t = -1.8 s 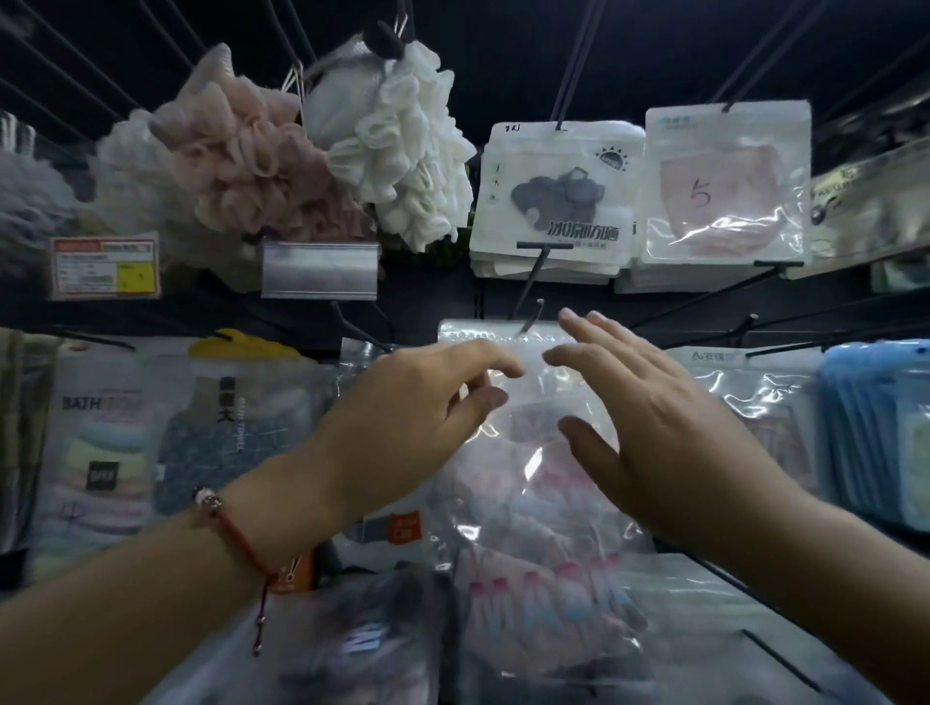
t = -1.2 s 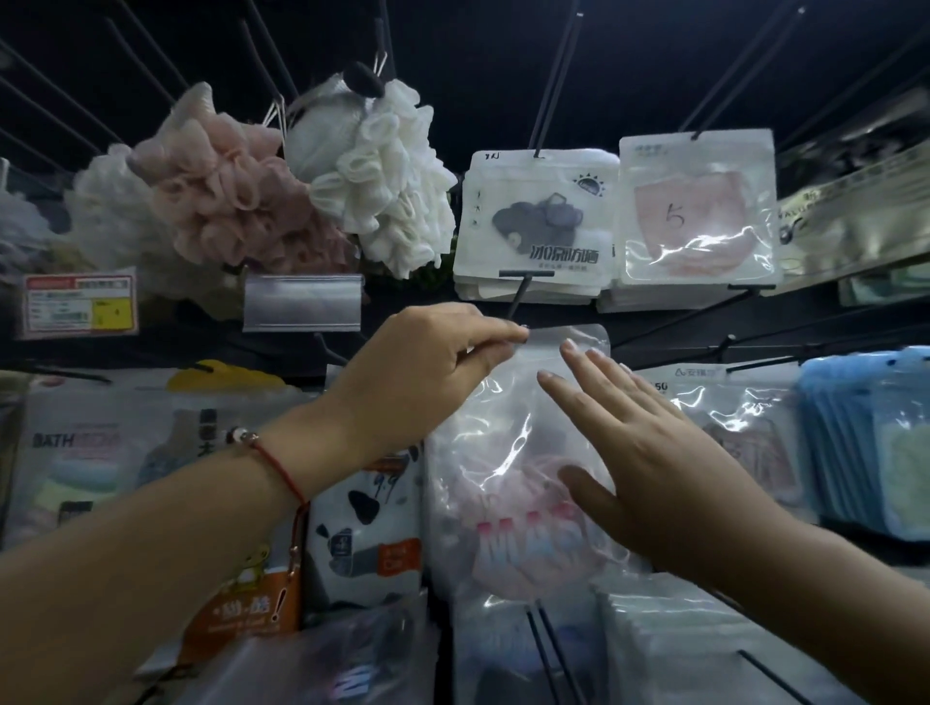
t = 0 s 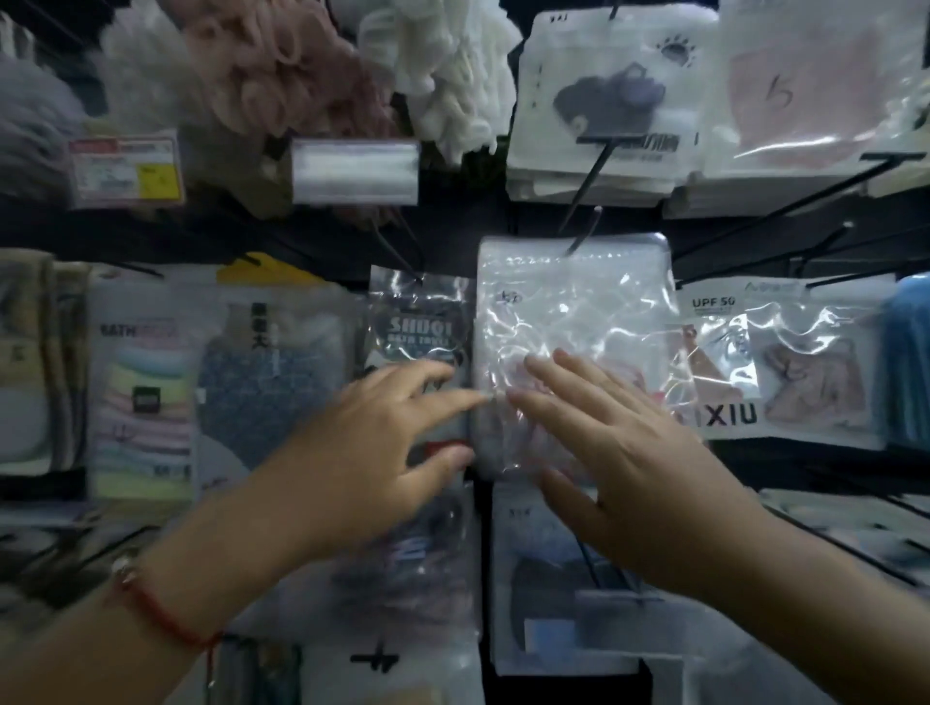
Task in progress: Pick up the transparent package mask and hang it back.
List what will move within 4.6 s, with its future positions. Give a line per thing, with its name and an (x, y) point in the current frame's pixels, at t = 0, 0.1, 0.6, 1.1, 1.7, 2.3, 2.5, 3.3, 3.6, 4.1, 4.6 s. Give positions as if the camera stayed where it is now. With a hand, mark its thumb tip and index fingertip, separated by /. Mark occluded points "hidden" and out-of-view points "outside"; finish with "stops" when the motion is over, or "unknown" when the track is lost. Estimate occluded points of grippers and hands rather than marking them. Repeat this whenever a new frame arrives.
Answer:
clear packs of dark gray masks: (395, 560) (395, 560) (362, 578) (368, 583) (365, 593) outside outside outside outside outside outside
left hand: (475, 444)/(489, 380) (435, 533)/(453, 465) (365, 561)/(379, 564) (376, 602)/(376, 564) (373, 615)/(372, 591) outside/(293, 673) outside outside outside outside outside
right hand: (533, 472)/(506, 391) (491, 542)/(458, 490) (449, 590)/(421, 533) (451, 565)/(454, 538) (470, 604)/(423, 529) outside/(446, 686) outside outside outside outside outside

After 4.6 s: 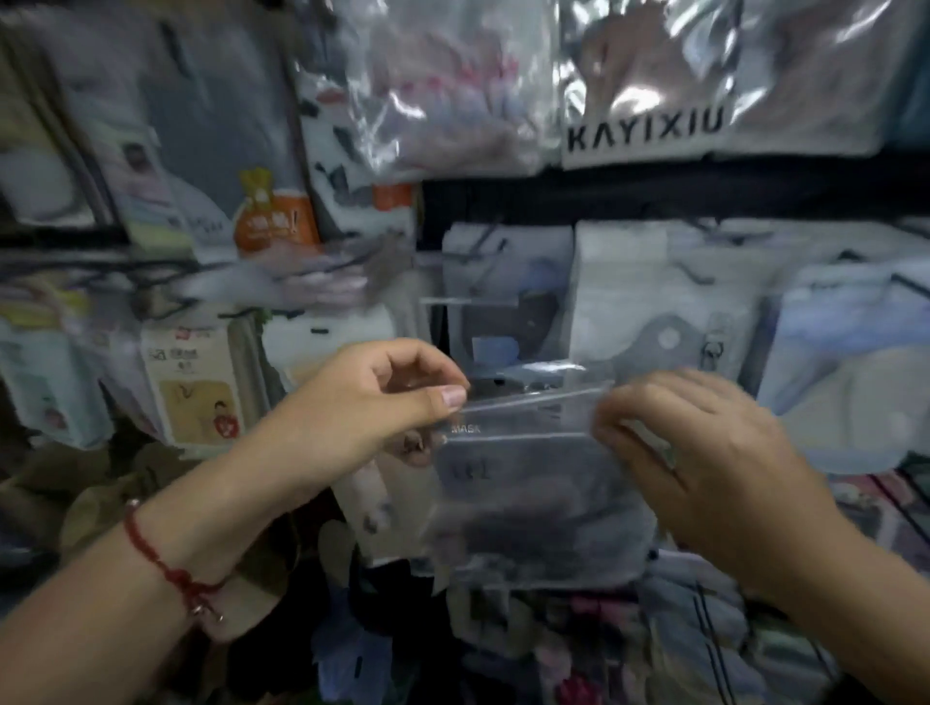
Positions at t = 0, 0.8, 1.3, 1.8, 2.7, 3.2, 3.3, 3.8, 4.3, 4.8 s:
clear packs of dark gray masks: (538, 480) (440, 141) (469, 98) (497, 122) (411, 91) (452, 46) (450, 54) (443, 24) stops
left hand: (460, 392)/(461, 399) outside outside outside outside outside outside (311, 189)/(331, 147) (282, 258)/(305, 255) (273, 268)/(299, 259)
right hand: (601, 423)/(604, 425) (479, 1)/outside outside outside outside outside outside (342, 213)/(331, 158) (313, 261)/(328, 263) (349, 263)/(345, 262)

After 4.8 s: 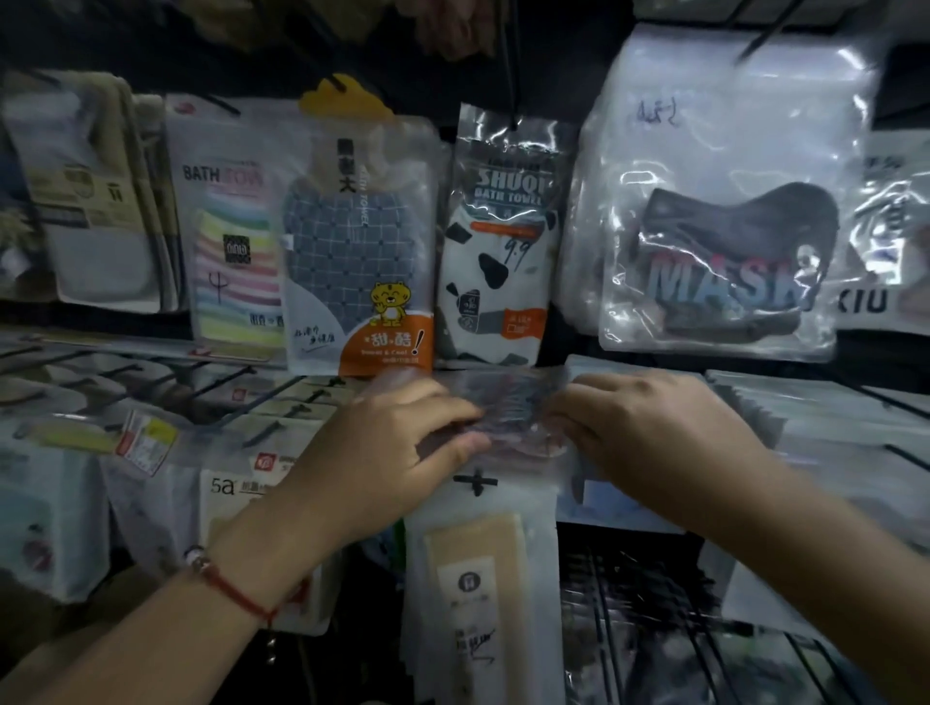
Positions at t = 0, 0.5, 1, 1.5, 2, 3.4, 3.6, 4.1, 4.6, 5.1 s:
clear packs of dark gray masks: (494, 414) (461, 468) (479, 539) (471, 668) outside (806, 317) (797, 290) (777, 316) (789, 323) (770, 306)
left hand: (485, 434)/(482, 410) (436, 494)/(442, 444) (359, 428)/(390, 420) (412, 528)/(407, 496) (525, 531)/(520, 506) (748, 3)/outside outside (694, 54)/(744, 14) (778, 104)/(766, 80) (775, 97)/(831, 76)
right hand: (560, 426)/(554, 425) (534, 496)/(515, 444) (543, 612)/(539, 586) (522, 683)/(523, 546) (630, 555)/(595, 506) (834, 186)/(805, 195) (833, 154)/(794, 171) (796, 161)/(765, 184) (809, 169)/(785, 182) (863, 181)/(853, 106)

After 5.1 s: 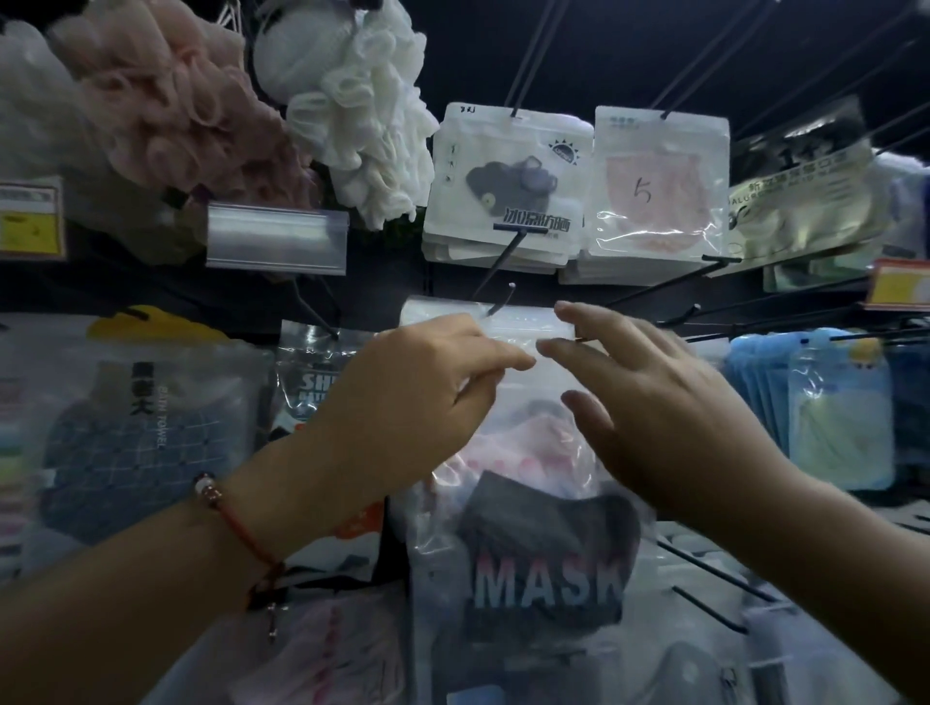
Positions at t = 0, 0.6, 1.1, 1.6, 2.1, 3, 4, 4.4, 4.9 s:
clear packs of dark gray masks: (538, 516) (507, 418) (501, 433) (514, 409) stops
clear packs of pink masks: (298, 654) (298, 654) (298, 654) (298, 654) (309, 651) outside outside outside outside
left hand: (501, 363)/(532, 349) (472, 285)/(501, 270) (457, 350)/(463, 317) outside/(313, 635) outside/(315, 692) outside outside outside (586, 670)/(572, 668)
right hand: (575, 408)/(557, 357) (515, 410)/(518, 313) (511, 432)/(504, 346) outside/(350, 699) (422, 688)/(393, 692) outside outside outside (669, 658)/(648, 631)

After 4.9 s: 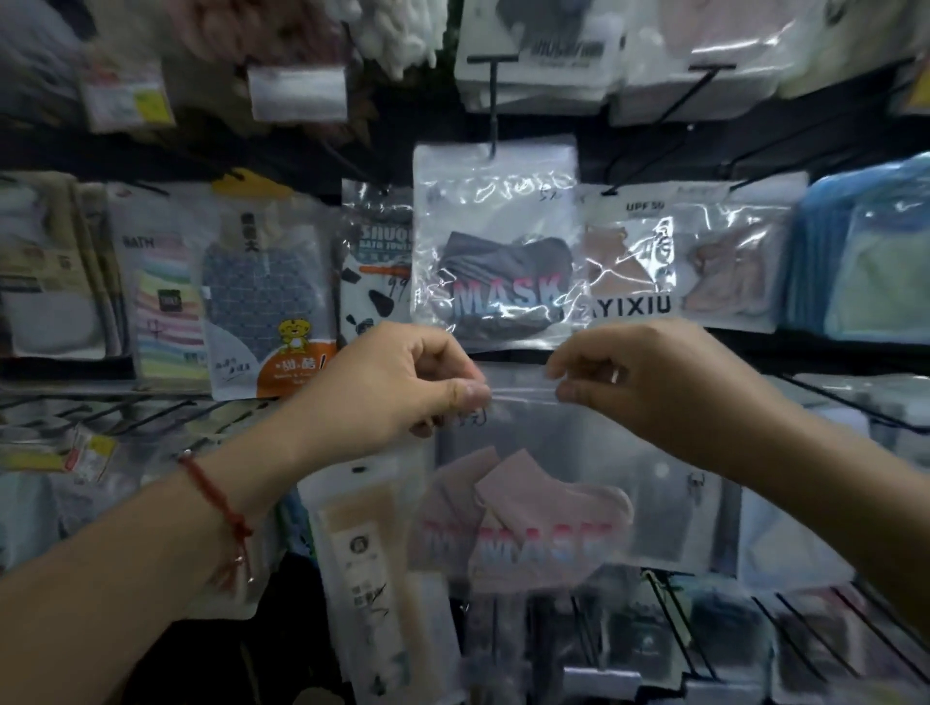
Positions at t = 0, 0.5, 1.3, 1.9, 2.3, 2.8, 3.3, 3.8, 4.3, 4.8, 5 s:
clear packs of pink masks: (530, 487) (542, 375) (509, 290) (517, 298) (519, 306) (524, 312) (499, 259) (498, 252) (493, 250) (494, 240) (494, 240)
left hand: (487, 388)/(481, 388) (479, 209)/(519, 180) (465, 110)/(494, 96) (468, 153)/(491, 136) (461, 173)/(482, 145) (496, 208)/(529, 172) (445, 133)/(494, 103) (444, 127)/(495, 110) (457, 207)/(467, 154) (302, 454)/(326, 421) (294, 441)/(312, 430)
right hand: (553, 393)/(543, 377) (599, 295)/(605, 306) (521, 211)/(529, 229) (508, 222)/(512, 240) (513, 236)/(517, 248) (525, 195)/(520, 207) (524, 250)/(515, 183) (510, 239)/(504, 149) (491, 282)/(472, 220) (395, 453)/(353, 399) (414, 461)/(375, 431)

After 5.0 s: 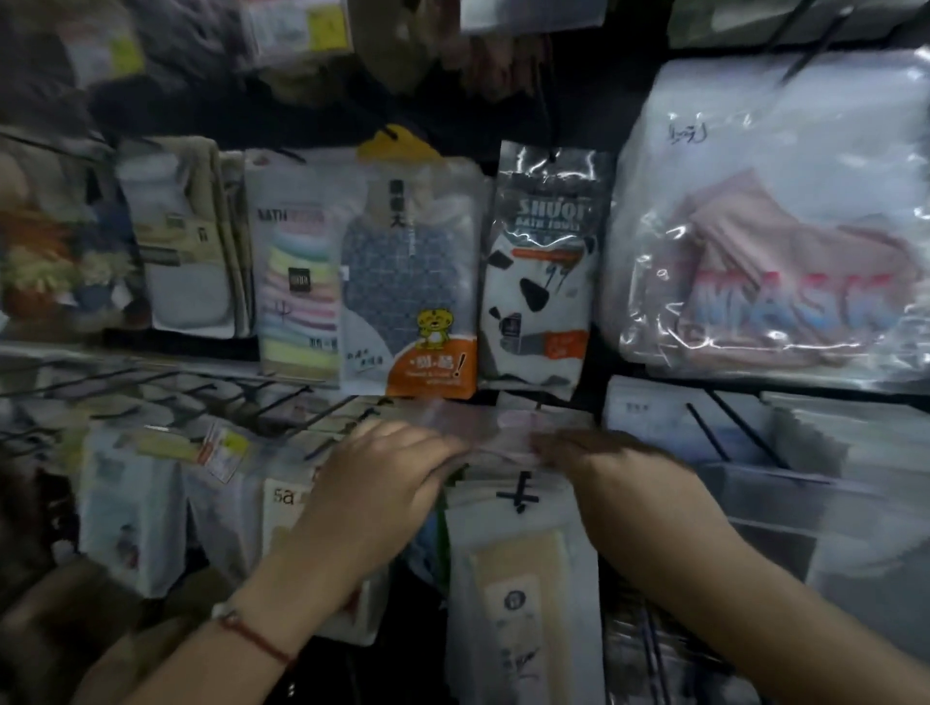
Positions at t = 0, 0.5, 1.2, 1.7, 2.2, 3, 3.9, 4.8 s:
clear packs of pink masks: (487, 433) (468, 482) (526, 601) (753, 489) (850, 375) (782, 323) (801, 346) (777, 248)
left hand: (448, 467)/(464, 453) (375, 439)/(387, 409) (455, 451)/(467, 443) (633, 308)/(649, 311) (744, 145)/(870, 47) (741, 43)/outside (871, 128)/(873, 81) (783, 23)/outside
right hand: (599, 513)/(546, 465) (493, 593)/(484, 528) (524, 463)/(518, 400) (854, 310)/(798, 277) outside (865, 169)/(844, 191) (862, 180)/(841, 196) (900, 193)/(877, 60)

